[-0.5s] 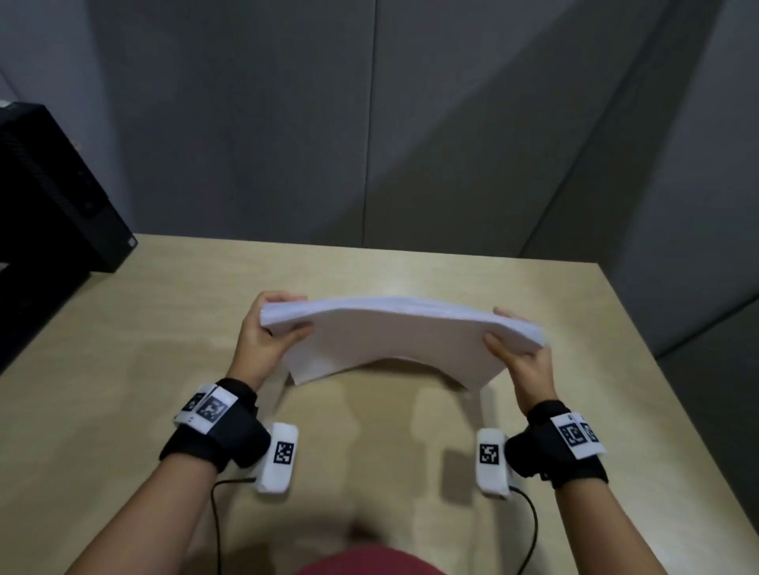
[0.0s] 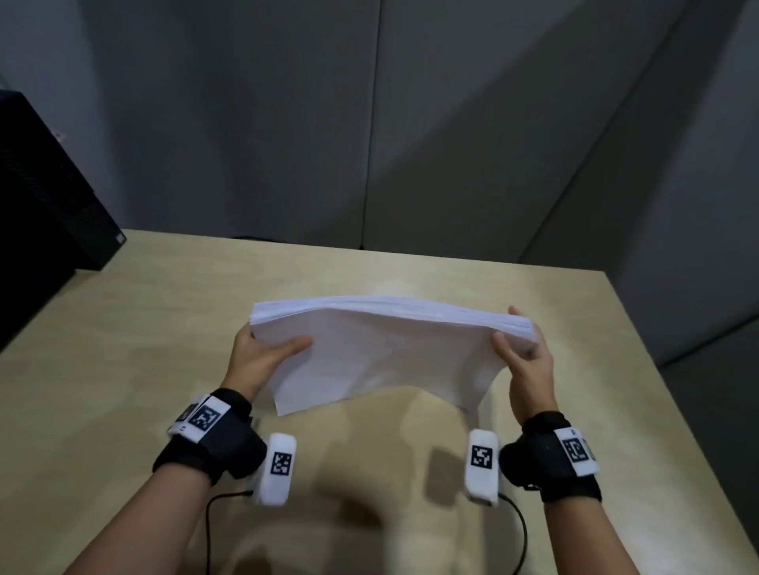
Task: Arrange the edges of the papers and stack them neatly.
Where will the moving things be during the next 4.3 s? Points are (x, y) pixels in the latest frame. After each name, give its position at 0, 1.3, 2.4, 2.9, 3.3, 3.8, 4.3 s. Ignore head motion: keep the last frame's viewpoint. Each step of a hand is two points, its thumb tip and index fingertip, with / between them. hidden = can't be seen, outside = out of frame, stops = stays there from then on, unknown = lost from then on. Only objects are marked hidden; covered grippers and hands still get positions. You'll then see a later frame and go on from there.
stack of white paper: (391, 347) (380, 313) (416, 320) (408, 317) (402, 321) (381, 401) (379, 403)
left hand: (305, 339)/(296, 317) (401, 253)/(398, 241) (354, 308)/(340, 296) (335, 320)/(330, 305) (323, 331)/(329, 343) (322, 393)/(319, 406) (320, 394)/(308, 390)
right hand: (495, 329)/(504, 310) (435, 292)/(439, 280) (479, 313)/(478, 301) (469, 338)/(467, 328) (464, 344)/(464, 358) (439, 405)/(452, 416) (439, 409)/(440, 419)

